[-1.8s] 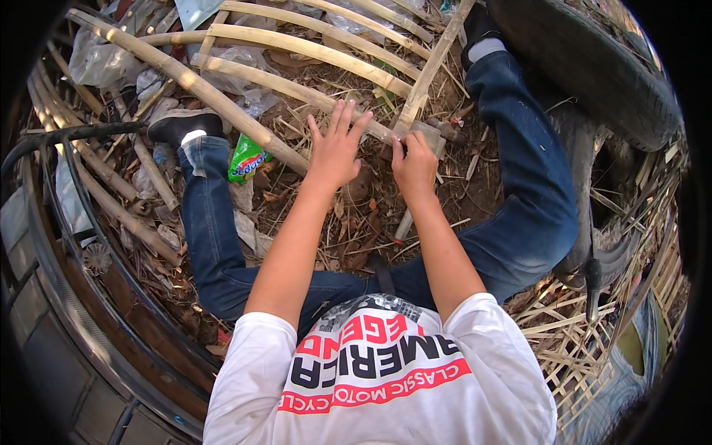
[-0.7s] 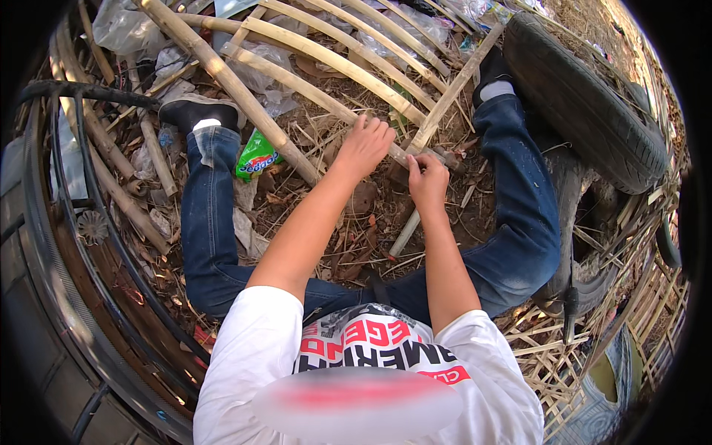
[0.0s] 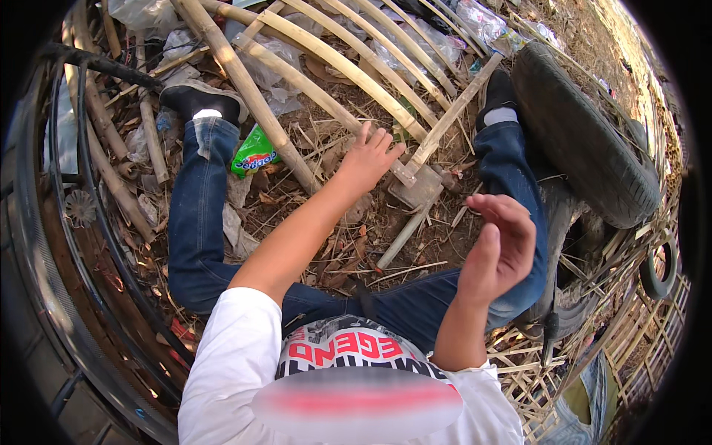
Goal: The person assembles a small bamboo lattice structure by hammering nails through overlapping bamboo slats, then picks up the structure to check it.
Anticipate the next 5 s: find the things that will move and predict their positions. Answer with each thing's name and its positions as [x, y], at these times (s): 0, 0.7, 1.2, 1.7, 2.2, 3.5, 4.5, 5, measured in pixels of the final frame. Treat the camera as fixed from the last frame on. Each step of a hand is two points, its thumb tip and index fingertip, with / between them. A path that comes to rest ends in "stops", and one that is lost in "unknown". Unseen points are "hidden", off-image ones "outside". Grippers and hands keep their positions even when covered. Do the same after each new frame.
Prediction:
left hand: [373, 165]/[399, 145] [298, 190]/[289, 178] [345, 189]/[342, 186] [398, 153]/[393, 142] [411, 148]/[386, 154] [407, 147]/[386, 154] [403, 144]/[370, 146] [401, 140]/[380, 143]

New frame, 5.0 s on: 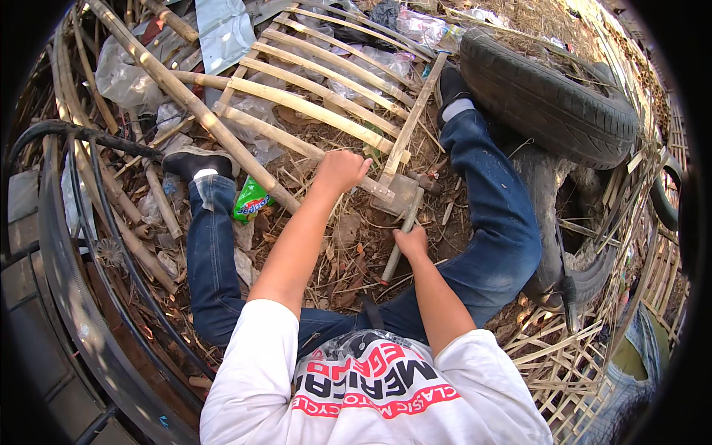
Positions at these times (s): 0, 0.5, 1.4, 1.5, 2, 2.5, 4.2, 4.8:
hammer with pale handle: [412, 215] [416, 226] [376, 247] [378, 245] [382, 247] [384, 243] [422, 209] [413, 225]
right hand: [396, 234]/[410, 229] [406, 227]/[405, 243] [373, 266]/[382, 275] [375, 264]/[383, 274] [383, 265]/[390, 277] [381, 259]/[387, 274] [417, 212]/[414, 231] [389, 217]/[398, 200]

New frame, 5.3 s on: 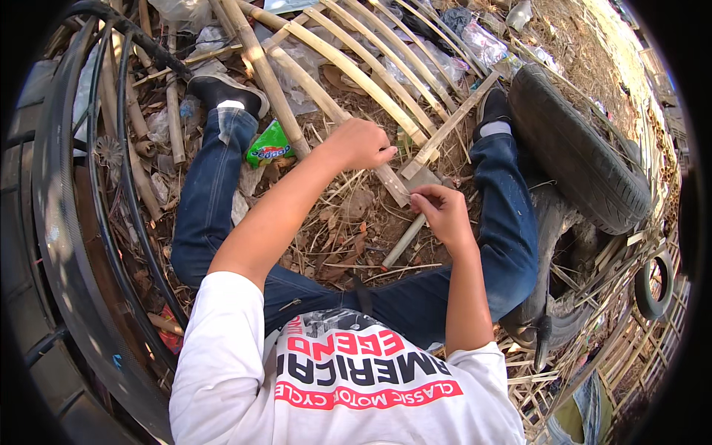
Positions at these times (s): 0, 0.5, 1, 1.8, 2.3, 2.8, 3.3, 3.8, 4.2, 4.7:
left hand: [394, 151]/[373, 152] [398, 151]/[376, 154] [398, 148]/[377, 151] [401, 145]/[386, 145] [325, 140]/[329, 133] [263, 146]/[265, 143] [287, 161]/[292, 156] [300, 159]/[310, 142] [297, 159]/[304, 146] [333, 160]/[337, 149]
right hand: [416, 199]/[414, 195] [407, 178]/[408, 156] [407, 216]/[415, 189] [454, 219]/[454, 215] [459, 263]/[463, 260] [478, 316]/[480, 315] [460, 298]/[464, 293] [462, 298]/[465, 295] [463, 297]/[465, 298] [473, 316]/[479, 314]

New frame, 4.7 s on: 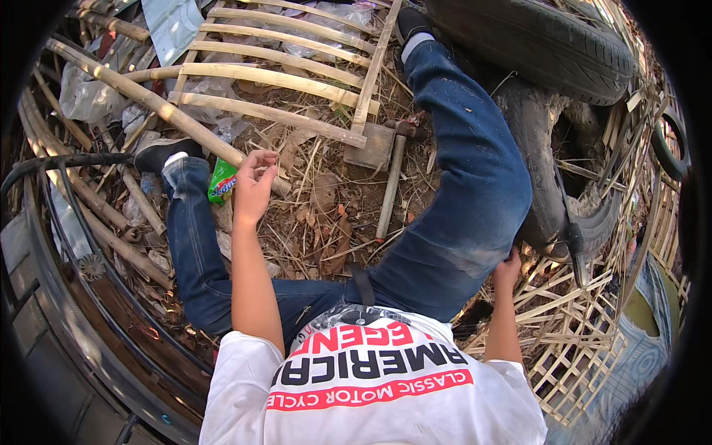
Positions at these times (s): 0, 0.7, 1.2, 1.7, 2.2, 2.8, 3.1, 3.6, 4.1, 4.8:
left hand: [274, 167]/[273, 155] [359, 157]/[351, 129] [354, 158]/[345, 133] [353, 154]/[342, 134] [353, 158]/[343, 133] [353, 156]/[344, 132] [355, 155]/[345, 132] [359, 162]/[342, 133] [360, 155]/[341, 131] [357, 156]/[339, 134]
right hand: [496, 248]/[502, 244] [384, 121]/[384, 119] [366, 130]/[375, 129] [365, 132]/[373, 131] [369, 130]/[374, 129] [373, 134]/[370, 133] [385, 121]/[378, 123] [364, 120]/[376, 126] stops

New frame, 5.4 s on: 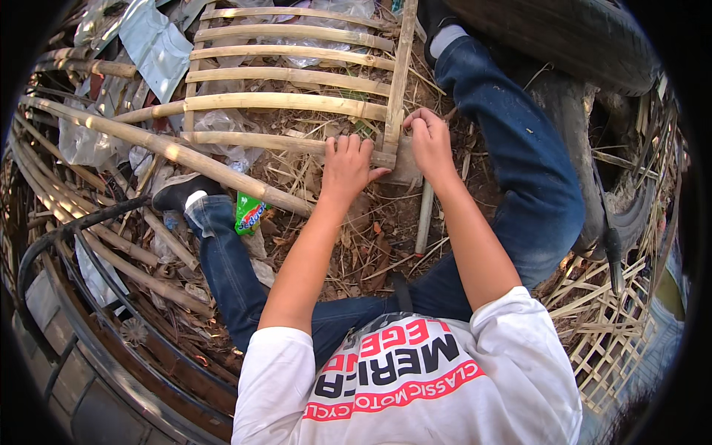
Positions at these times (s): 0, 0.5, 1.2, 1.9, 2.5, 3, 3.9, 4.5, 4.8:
left hand: [386, 170]/[365, 149] [391, 175]/[368, 148] [392, 175]/[370, 147] [389, 166]/[386, 155] stops
right hand: [409, 121]/[408, 124] [402, 151]/[401, 148] [398, 162]/[397, 155] [401, 171]/[391, 160] [403, 179]/[387, 159] [409, 162]/[409, 149] [395, 149]/[398, 149] stops

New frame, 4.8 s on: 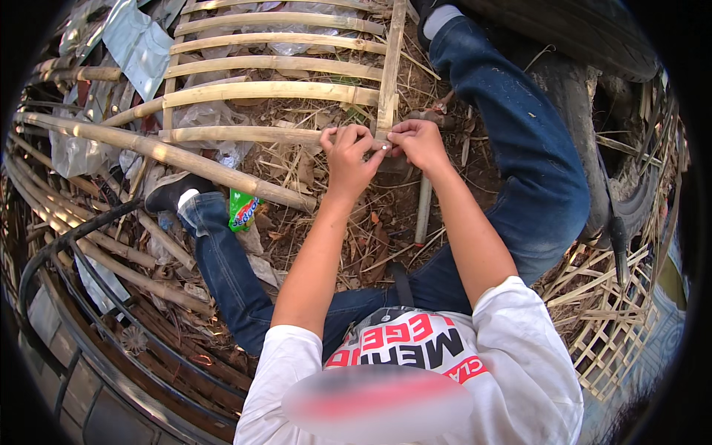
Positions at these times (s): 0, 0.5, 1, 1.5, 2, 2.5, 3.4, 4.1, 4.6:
hammer with pale handle: [426, 185] [426, 185] [426, 185] [426, 185] [426, 185] [426, 185] [434, 160] [409, 198] [407, 193]
right hand: [389, 134]/[391, 133] [389, 133]/[391, 133] [389, 125]/[391, 126] [385, 140]/[393, 135] [382, 144]/[387, 144] [401, 130]/[407, 138] [423, 168]/[434, 165] [411, 206]/[407, 230] [410, 199]/[408, 226]

